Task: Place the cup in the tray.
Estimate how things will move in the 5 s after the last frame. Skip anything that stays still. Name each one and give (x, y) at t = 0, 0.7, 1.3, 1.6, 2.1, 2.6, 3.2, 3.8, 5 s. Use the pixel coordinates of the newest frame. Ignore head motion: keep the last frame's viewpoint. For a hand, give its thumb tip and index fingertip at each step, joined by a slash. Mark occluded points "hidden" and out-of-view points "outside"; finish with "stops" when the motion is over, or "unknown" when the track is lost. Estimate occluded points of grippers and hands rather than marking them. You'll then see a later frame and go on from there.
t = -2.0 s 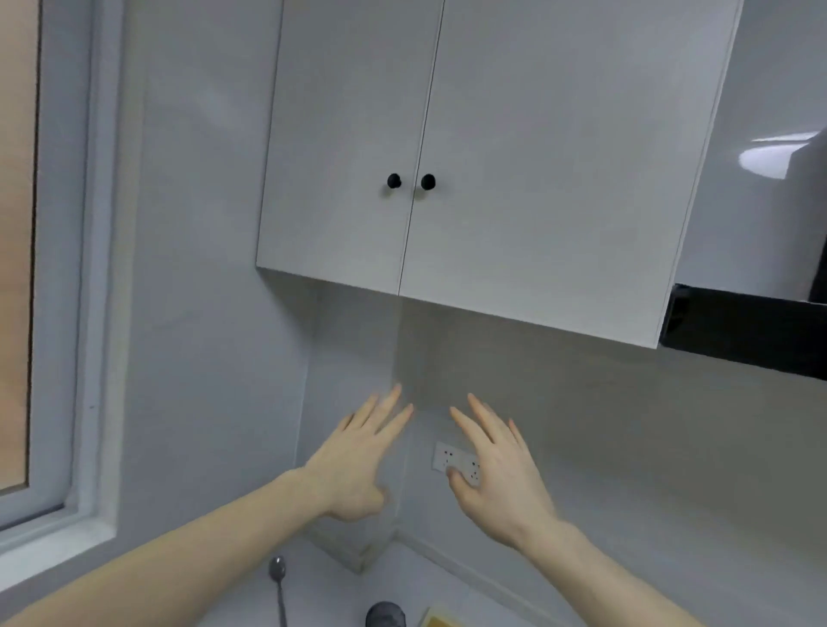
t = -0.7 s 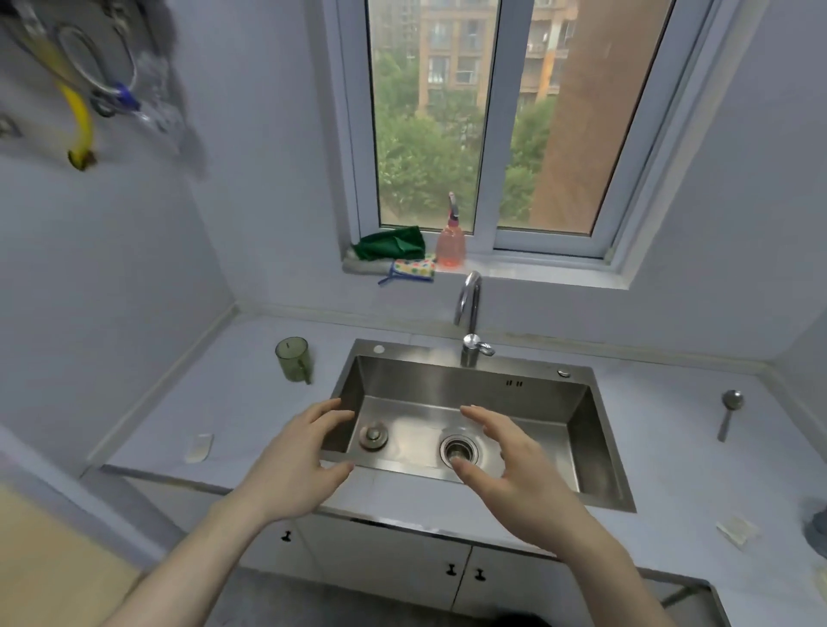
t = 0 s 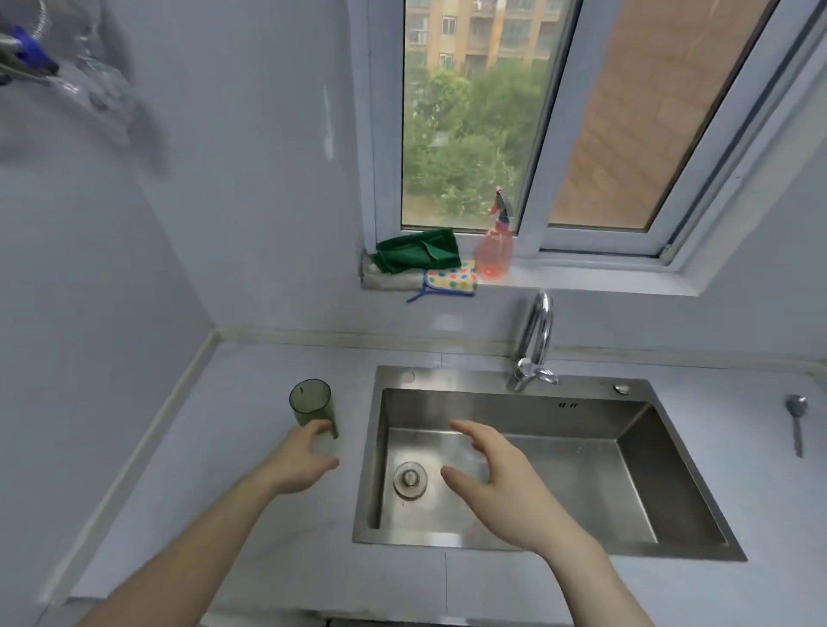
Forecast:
green ribbed glass mug: (311, 402) (316, 401) (470, 449) (643, 509) outside outside outside outside outside
left hand: (337, 462)/(326, 426) (332, 434)/(335, 417) (452, 460)/(469, 462) (631, 525)/(658, 532) outside outside outside outside unknown
right hand: (447, 466)/(450, 419) (450, 469)/(463, 429) (575, 562)/(589, 516) outside outside outside outside outside unknown

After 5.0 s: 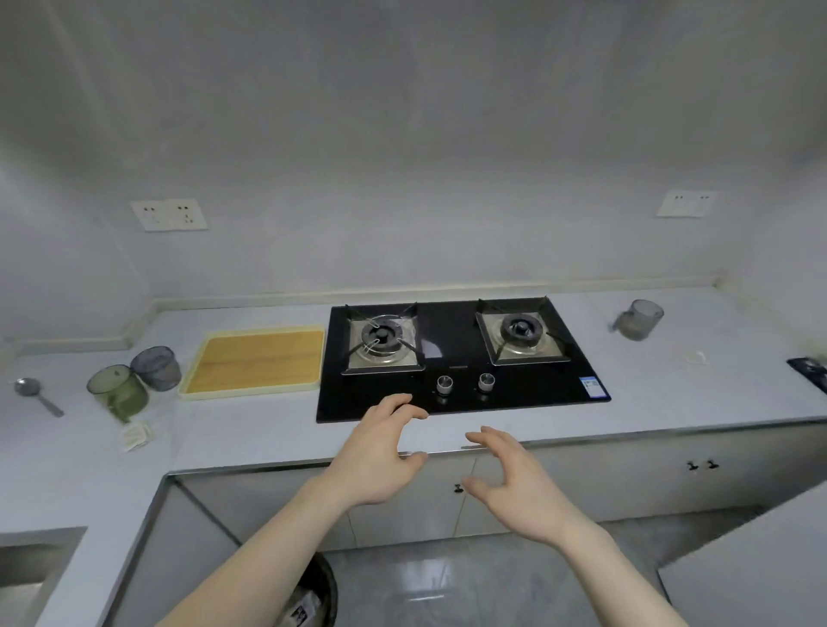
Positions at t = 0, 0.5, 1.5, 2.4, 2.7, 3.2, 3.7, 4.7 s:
gray ribbed glass mug with handle: (640, 319) (640, 319) (640, 319) (641, 326) (613, 322) (532, 338) (429, 383) (225, 378)
left hand: (426, 450)/(427, 410) (516, 374)/(519, 345) (597, 297)/(591, 276) (616, 336)/(597, 313) (599, 344)/(576, 324) (524, 392)/(490, 373) (406, 472)/(366, 447) (166, 468)/(130, 449)
right hand: (466, 478)/(466, 432) (577, 404)/(579, 372) (649, 324)/(642, 311) (648, 329)/(647, 332) (627, 319)/(633, 319) (553, 331)/(556, 330) (445, 375)/(440, 374) (229, 372)/(223, 370)

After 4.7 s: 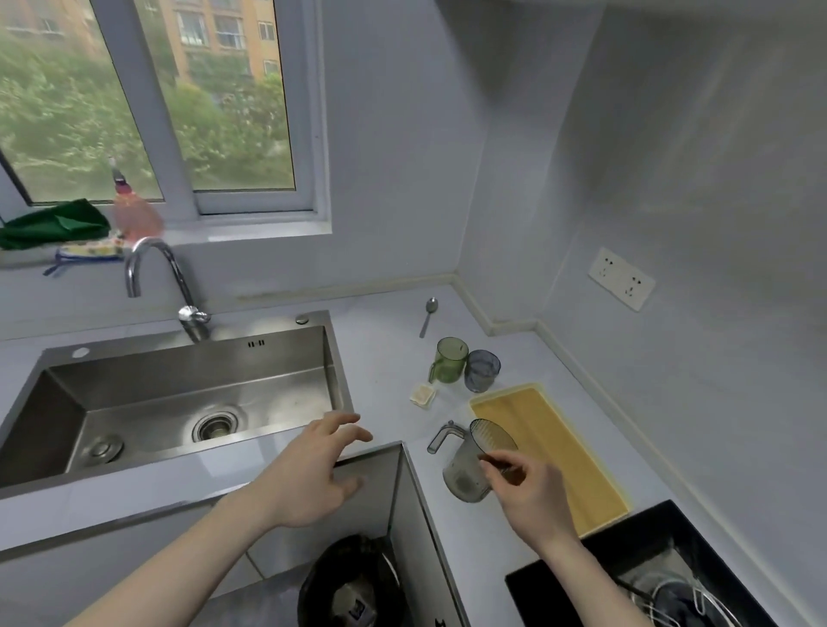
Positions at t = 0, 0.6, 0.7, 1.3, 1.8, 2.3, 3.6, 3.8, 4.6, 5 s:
green ribbed glass mug: (450, 359) (450, 359) (450, 359) (450, 359) (450, 359) (453, 344) (551, 450) stops
gray ribbed glass mug with handle: (478, 460) (523, 450) (534, 453) (559, 477) (567, 487) (570, 493) (579, 495) (581, 491) (580, 498) (549, 418)
small gray glass tumbler: (481, 371) (481, 371) (481, 371) (481, 371) (481, 371) (481, 371) (481, 371) (481, 371) (496, 368) (517, 415)
left hand: (363, 479)/(371, 434) (385, 383)/(399, 365) (385, 375)/(399, 360) (423, 376)/(431, 370) (431, 384)/(433, 377) (432, 369)/(449, 361) (518, 464)/(529, 470) (508, 444)/(519, 441) (475, 373)/(491, 374) (487, 409)/(510, 417)
right hand: (482, 466)/(480, 459) (520, 459)/(524, 453) (523, 462)/(532, 457) (535, 483)/(547, 481) (553, 509)/(585, 501) (549, 493)/(600, 509) (601, 503)/(606, 492) (591, 491)/(619, 491) (555, 501)/(608, 533) (544, 503)/(585, 539)

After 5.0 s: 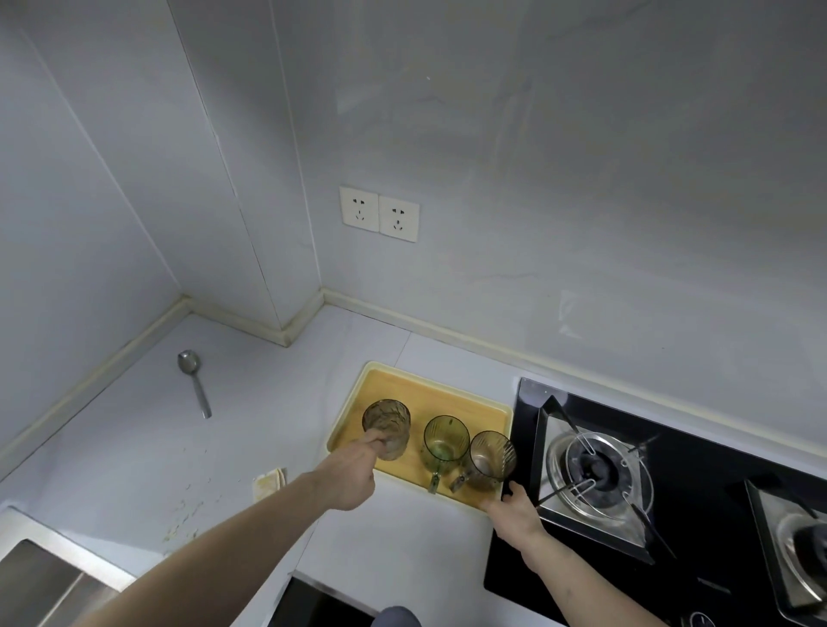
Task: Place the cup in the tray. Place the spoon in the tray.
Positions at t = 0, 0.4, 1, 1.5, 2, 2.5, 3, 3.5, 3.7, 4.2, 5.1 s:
small gray glass tumbler: (386, 428) (387, 437) (327, 387) stops
yellow wood-pattern tray: (421, 433) (419, 430) (397, 415) (372, 393) (343, 406) stops
left hand: (360, 465)/(385, 444) (349, 479)/(377, 458) (321, 482)/(330, 450) (269, 504)/(270, 474) (223, 551)/(226, 514) outside/(210, 614) outside outside outside unknown
right hand: (473, 501)/(510, 485) (475, 517)/(475, 503) (442, 494)/(455, 479) (407, 447)/(418, 445) (389, 472)/(416, 452) (291, 614)/(296, 559) outside outside outside unknown

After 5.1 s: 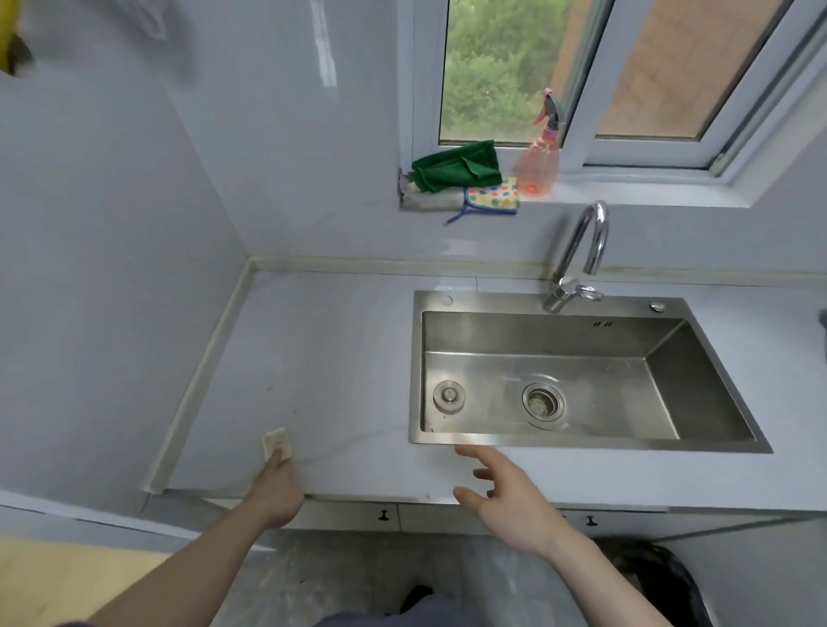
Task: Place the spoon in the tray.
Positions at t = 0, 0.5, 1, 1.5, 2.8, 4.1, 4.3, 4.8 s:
small white square packet: (277, 443) (410, 408) (584, 421) (786, 450) outside stops
small white square packet: (277, 443) (411, 409) (599, 425) outside outside (792, 405) (782, 401) (779, 424)
left hand: (293, 475)/(288, 456) (402, 451)/(408, 411) (573, 471)/(598, 427) (814, 511)/outside outside (810, 411)/(803, 402) (800, 404)/(800, 399) (792, 417)/(791, 410)
right hand: (457, 487)/(456, 447) (536, 502)/(542, 462) (697, 548)/(705, 507) outside outside outside outside outside

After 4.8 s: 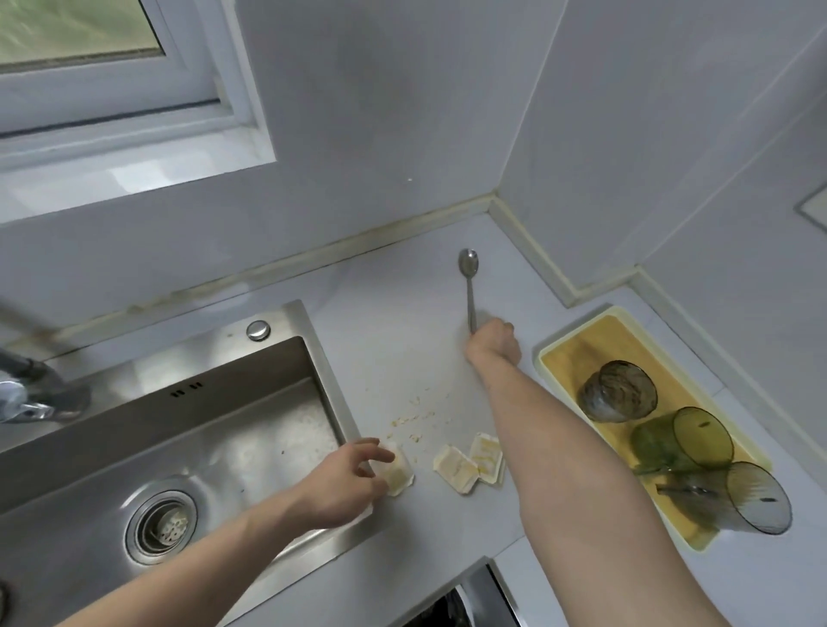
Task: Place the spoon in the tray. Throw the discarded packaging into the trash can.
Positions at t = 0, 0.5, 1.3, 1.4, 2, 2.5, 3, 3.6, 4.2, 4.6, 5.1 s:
metal spoon: (470, 287) (452, 288) (664, 376) (661, 379) (655, 373) (655, 373) hidden hidden hidden hidden hidden
small white square packet: (456, 469) (456, 469) (456, 469) (456, 469) (456, 469) (457, 467) (451, 475) outside outside hidden hidden
small white square packet: (394, 471) (394, 468) (394, 468) (394, 468) (395, 469) (378, 526) outside outside hidden hidden hidden
left hand: (382, 481)/(393, 457) (364, 470)/(382, 453) (381, 485)/(398, 472) (381, 487)/(396, 471) (382, 503)/(397, 486) (368, 575)/(381, 523) outside outside outside outside (475, 529)/(490, 485)
right hand: (479, 336)/(492, 330) (476, 331)/(487, 330) (723, 414)/(724, 417) (731, 420)/(729, 426) (610, 439)/(601, 419) (463, 480)/(476, 466) (459, 494)/(469, 481) outside outside outside outside

